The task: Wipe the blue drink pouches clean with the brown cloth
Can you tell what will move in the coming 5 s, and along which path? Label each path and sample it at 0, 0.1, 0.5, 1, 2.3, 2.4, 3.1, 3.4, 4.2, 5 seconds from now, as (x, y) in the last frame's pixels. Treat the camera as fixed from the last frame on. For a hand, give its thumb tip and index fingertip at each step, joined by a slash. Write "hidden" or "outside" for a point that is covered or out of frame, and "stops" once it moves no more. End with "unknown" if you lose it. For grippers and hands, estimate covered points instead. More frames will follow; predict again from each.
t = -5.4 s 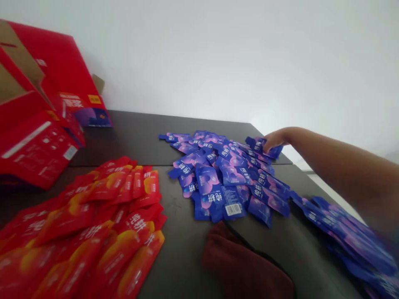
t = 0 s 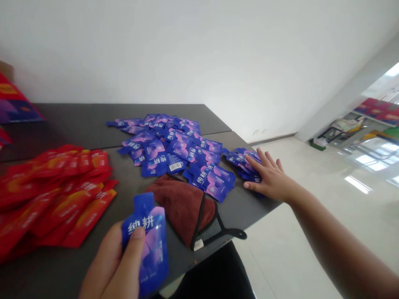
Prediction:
brown cloth: (186, 208) (186, 208) (186, 208) (186, 208) (186, 208) (186, 208) (186, 208) (186, 208) (174, 267) (176, 242)
blue drink pouch: hidden (149, 245) (153, 240) (147, 237) (151, 236) (152, 236) (151, 236) (150, 233) hidden (145, 252)
blue drink pouch: hidden hidden hidden hidden (177, 126) (178, 124) (226, 123) (227, 149) hidden hidden
right hand: (243, 183)/(246, 156) (244, 182)/(244, 157) (230, 175)/(230, 151) (248, 192)/(250, 166) (176, 134)/(172, 116) (176, 135)/(174, 115) (217, 131)/(224, 126) (221, 150)/(224, 144) (174, 255)/(132, 276) (151, 236)/(143, 225)

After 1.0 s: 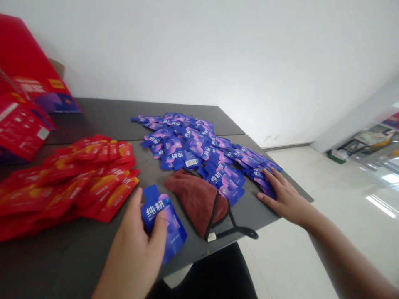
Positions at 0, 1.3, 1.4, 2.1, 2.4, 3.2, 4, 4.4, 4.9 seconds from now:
brown cloth: (199, 202) (199, 202) (199, 202) (199, 202) (199, 202) (189, 252) (190, 231) (200, 256) (204, 243)
blue drink pouch: (164, 223) (169, 222) (170, 222) (170, 222) (169, 219) hidden (163, 235) (164, 220) (161, 233)
blue drink pouch: hidden (193, 125) (194, 123) (242, 125) (241, 150) hidden hidden hidden hidden
left hand: (161, 207)/(140, 190) (163, 210)/(156, 192) stops
right hand: (259, 194)/(263, 169) (191, 133)/(189, 115) (192, 134)/(191, 114) (231, 133)/(238, 128) (235, 151)/(238, 146) (191, 240)/(157, 251) (170, 221)/(163, 210) (166, 245)/(152, 267) (173, 230)/(151, 240)

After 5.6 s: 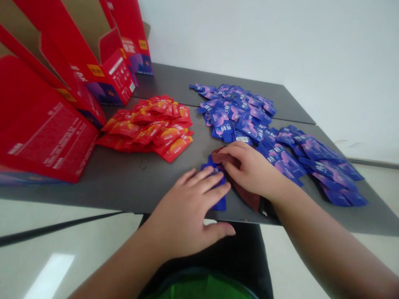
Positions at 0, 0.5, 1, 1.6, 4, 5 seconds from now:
brown cloth: (244, 189) (253, 181) (243, 224) (249, 202) (234, 170) (252, 167)
blue drink pouch: (216, 187) (213, 187) (215, 176) (211, 189) outside hidden
left hand: (229, 220)/(226, 183) (195, 188)/(207, 174) (220, 203)/(212, 159) (213, 212)/(208, 164) (266, 211)/(262, 184) (267, 198)/(261, 166)
right hand: (226, 161)/(215, 159) (239, 151)/(233, 143) (218, 198)/(210, 193) (220, 168)/(217, 169) (366, 151)/outside (281, 168)/(290, 168)

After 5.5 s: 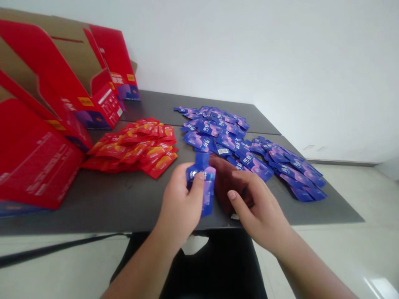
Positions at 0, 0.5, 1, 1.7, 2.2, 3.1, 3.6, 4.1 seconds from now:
brown cloth: (228, 184) (213, 183) (207, 219) (212, 195) (214, 215) (218, 215) (214, 201) (217, 205)
blue drink pouch: (202, 184) (186, 193) (183, 193) (187, 194) (185, 190) (185, 190) (189, 194) (186, 192)
left hand: (202, 172)/(200, 166) (194, 219)/(186, 169) (195, 212)/(178, 168) (186, 205)/(181, 173) (186, 209)/(180, 172) (188, 216)/(181, 174) stops
right hand: (228, 194)/(228, 178) (220, 191)/(199, 166) (188, 199)/(183, 201) (197, 177)/(188, 158) (188, 203)/(182, 204) (193, 210)/(184, 211) (191, 180)/(186, 182) (191, 201)/(186, 202)

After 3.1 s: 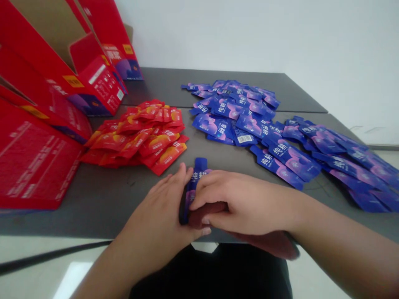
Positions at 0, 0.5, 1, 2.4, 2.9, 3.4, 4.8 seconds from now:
brown cloth: (243, 234) (235, 208) (241, 220) (234, 215) (232, 199) (235, 210) (261, 191)
blue drink pouch: (196, 189) (201, 196) (199, 193) (200, 195) (203, 193) (204, 196) (219, 204)
left hand: (201, 221)/(191, 169) (202, 217)/(188, 169) (203, 218)/(191, 169) (212, 228)/(194, 165) (210, 224)/(192, 168) (210, 226)/(191, 168) (221, 232)/(210, 177)
right hand: (207, 221)/(195, 223) (203, 178)/(198, 181) (204, 209)/(198, 211) (202, 197)/(192, 200) (208, 165)/(201, 162) (202, 184)/(194, 183) (233, 148)/(226, 135)

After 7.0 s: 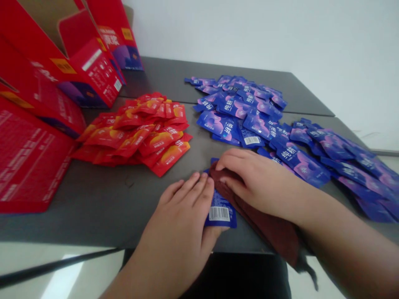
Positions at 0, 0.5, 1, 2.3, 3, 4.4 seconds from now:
brown cloth: (263, 220) (259, 210) (285, 177) (246, 179) (246, 179) hidden
blue drink pouch: (220, 200) (301, 183) outside hidden hidden hidden
blue drink pouch: hidden hidden hidden (289, 128) (329, 135) hidden
blue drink pouch: (302, 163) (302, 163) (302, 163) (296, 156) (251, 137) (223, 200)
right hand: (225, 177)/(217, 176) (230, 159)/(221, 156) (395, 170)/(374, 149) (291, 134)/(286, 123) (345, 128)/(343, 112) outside/(253, 172)

